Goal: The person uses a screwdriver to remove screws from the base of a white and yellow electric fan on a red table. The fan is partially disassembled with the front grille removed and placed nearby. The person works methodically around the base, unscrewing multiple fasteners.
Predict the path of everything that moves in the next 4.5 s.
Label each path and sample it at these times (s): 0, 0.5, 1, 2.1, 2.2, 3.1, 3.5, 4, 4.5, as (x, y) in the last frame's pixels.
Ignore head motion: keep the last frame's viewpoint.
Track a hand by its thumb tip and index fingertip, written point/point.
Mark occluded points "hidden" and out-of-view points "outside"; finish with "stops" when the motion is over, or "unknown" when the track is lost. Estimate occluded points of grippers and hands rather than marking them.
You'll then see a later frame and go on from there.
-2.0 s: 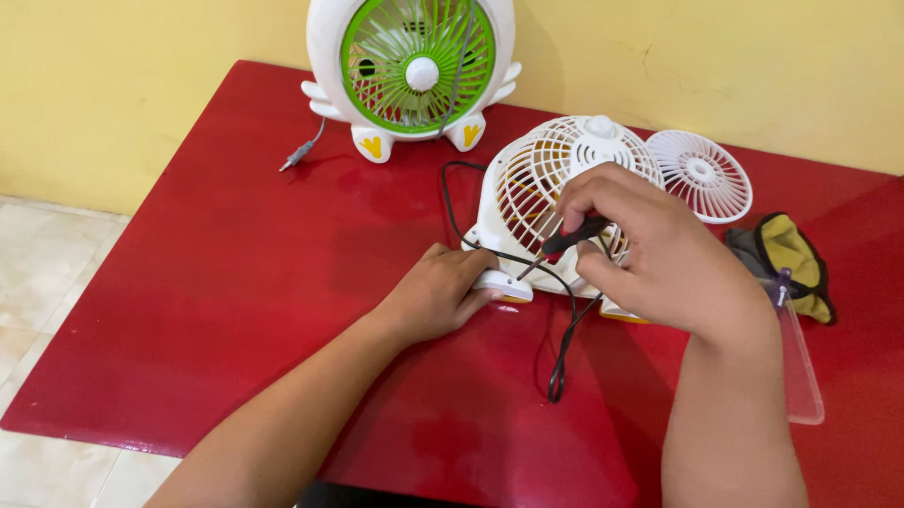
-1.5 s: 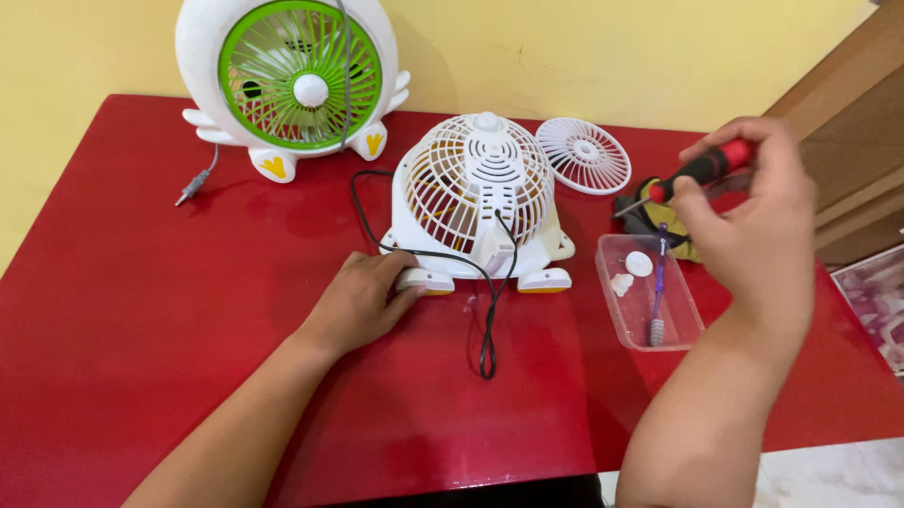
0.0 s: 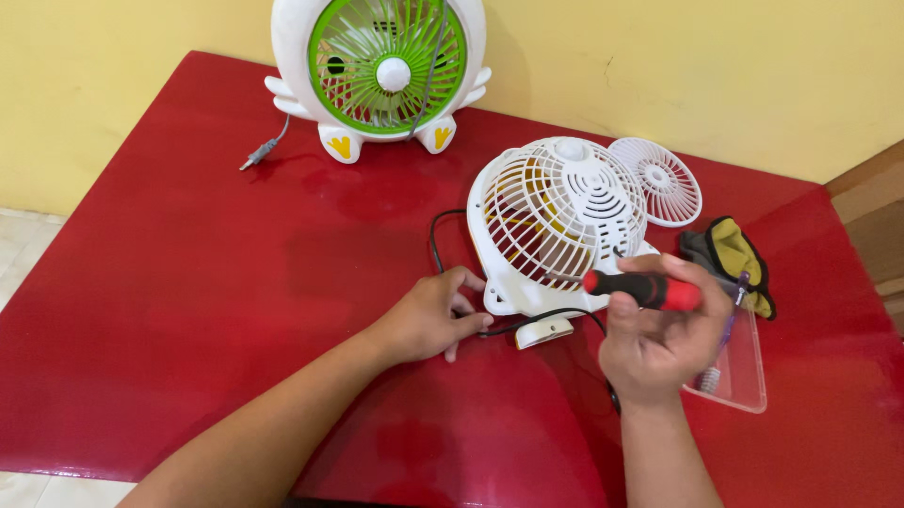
red and black screwdriver: (630, 288) (563, 275) (546, 279) (522, 248) stops
left hand: (489, 318)/(479, 292) (488, 318)/(480, 296) (488, 318)/(480, 294) (492, 317)/(486, 297) (492, 317)/(486, 298) (500, 300)/(502, 287) (499, 298)/(501, 294) (505, 296)/(501, 293) (509, 297)/(499, 294)
right hand: (614, 294)/(672, 267) (553, 284)/(591, 247) (536, 288)/(568, 248) (520, 256)/(547, 207) (520, 258)/(550, 207) (517, 266)/(558, 207) (551, 273)/(570, 229) (617, 400)/(639, 349) (595, 416)/(634, 348)

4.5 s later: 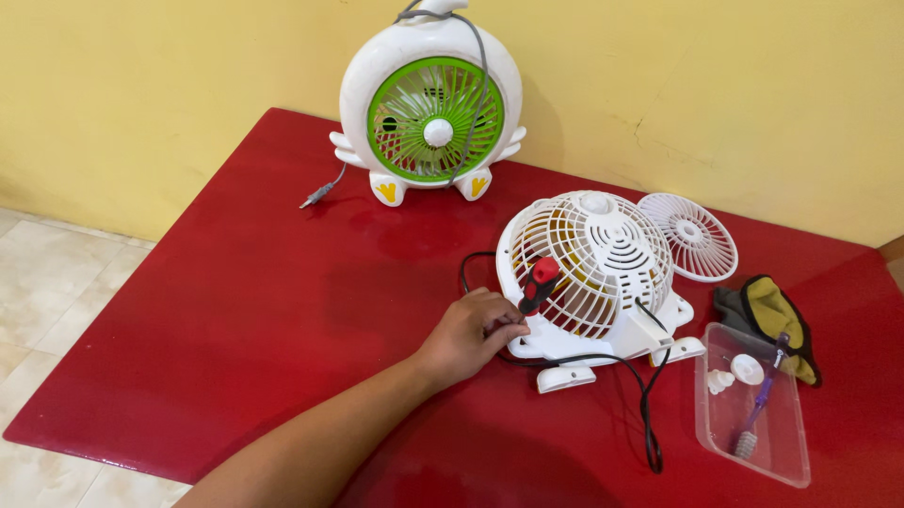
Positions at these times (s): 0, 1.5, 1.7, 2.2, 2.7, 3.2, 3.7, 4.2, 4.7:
red and black screwdriver: (537, 289) (547, 287) (543, 290) (542, 302) (546, 296) (530, 289) (545, 290) (550, 306) (543, 298)
left hand: (526, 332)/(517, 328) (531, 325)/(546, 286) (531, 324)/(546, 288) (521, 327)/(516, 318) (521, 328)/(520, 318) (528, 327)/(523, 313) (526, 329)/(536, 319) (521, 329)/(512, 327) (523, 329)/(520, 316)
right hand: (594, 440)/(632, 376) (545, 311)/(572, 262) (543, 307)/(568, 258) (516, 314)/(547, 287) (523, 315)/(540, 274) (520, 326)/(557, 267) (541, 305)/(534, 264) (516, 319)/(566, 263) (526, 319)/(572, 273)

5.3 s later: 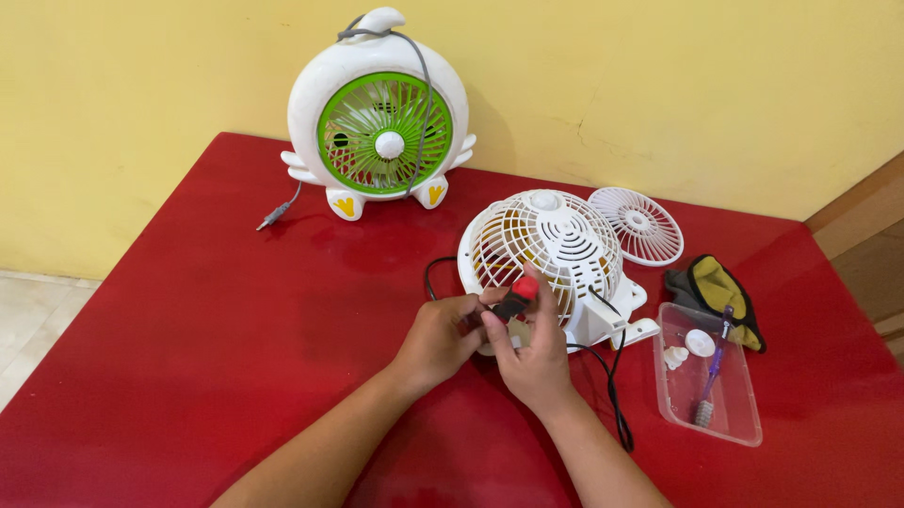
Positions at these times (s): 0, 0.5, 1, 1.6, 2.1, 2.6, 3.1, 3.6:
red and black screwdriver: (508, 305) (512, 311) (503, 303) (500, 307) (508, 300) (498, 291) (510, 300) (489, 294)
right hand: (486, 317)/(525, 261) (487, 323)/(524, 274) (486, 323)/(520, 279) (479, 324)/(517, 277) (479, 324)/(520, 272) (496, 315)/(521, 261) (491, 321)/(542, 275) (488, 323)/(531, 282)

